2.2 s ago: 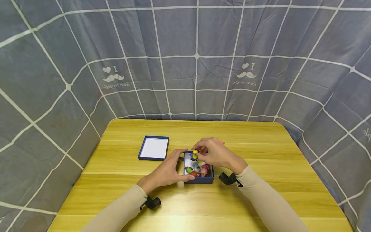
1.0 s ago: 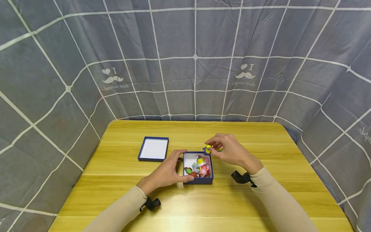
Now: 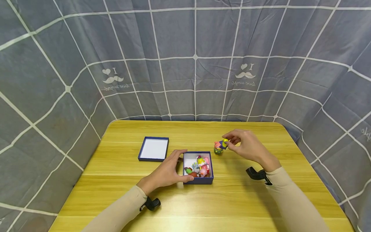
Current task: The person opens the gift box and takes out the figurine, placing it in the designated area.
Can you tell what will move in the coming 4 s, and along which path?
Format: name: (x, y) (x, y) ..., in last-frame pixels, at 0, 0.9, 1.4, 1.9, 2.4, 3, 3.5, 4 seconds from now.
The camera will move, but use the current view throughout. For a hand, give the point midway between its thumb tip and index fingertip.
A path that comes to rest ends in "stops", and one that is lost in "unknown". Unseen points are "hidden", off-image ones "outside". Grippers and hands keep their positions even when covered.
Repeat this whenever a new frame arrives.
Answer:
small yellow and blue figurine: (224, 144) (233, 145) (232, 148) stops
right hand: (224, 142) (233, 142) (232, 145) stops

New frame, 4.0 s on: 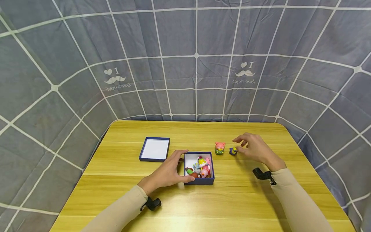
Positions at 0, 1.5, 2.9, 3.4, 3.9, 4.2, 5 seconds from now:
small round pink figurine: (204, 172) (204, 172) (204, 172) (203, 169) (203, 169) (203, 168) (200, 165)
right hand: (233, 146) (211, 152) (197, 168) (199, 170) (199, 171) (199, 171) (195, 167)

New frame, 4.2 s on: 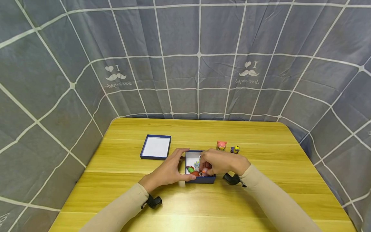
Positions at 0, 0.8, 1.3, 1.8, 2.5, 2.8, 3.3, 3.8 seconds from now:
small round pink figurine: (205, 170) (202, 167) (201, 165) (200, 163) (201, 162) (202, 161) (203, 159) (205, 157)
right hand: (203, 174) (199, 170) (197, 167) (196, 164) (197, 166) (198, 165) (200, 163) (200, 159)

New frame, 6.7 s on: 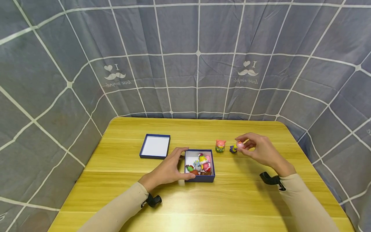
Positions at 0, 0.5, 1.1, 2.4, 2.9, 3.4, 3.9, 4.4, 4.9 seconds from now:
small round pink figurine: (240, 145) (245, 146) (247, 147) (246, 151) stops
right hand: (235, 145) (240, 146) (243, 147) (242, 151) (242, 151) (242, 150) (242, 148) (239, 146) (233, 145)

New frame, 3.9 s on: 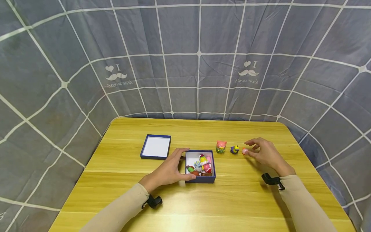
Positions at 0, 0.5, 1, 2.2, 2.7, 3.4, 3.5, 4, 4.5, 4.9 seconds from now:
right hand: (243, 148) (240, 146) (234, 146) (205, 156) (201, 161) (199, 163) stops

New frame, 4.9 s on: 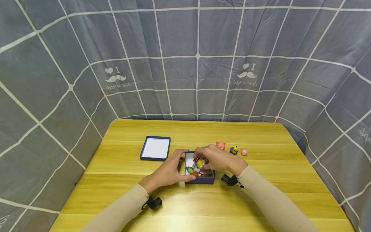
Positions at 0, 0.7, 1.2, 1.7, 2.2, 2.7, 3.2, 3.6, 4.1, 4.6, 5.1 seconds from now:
tall red and yellow figurine: (201, 162) (202, 160) (201, 159) (201, 158) (202, 157) (202, 155) (203, 153) (204, 152) (206, 150) (207, 152) (209, 151)
right hand: (196, 164) (196, 163) (196, 161) (196, 159) (195, 158) (195, 156) (197, 153) (198, 152) (200, 153) (202, 154) (203, 153)

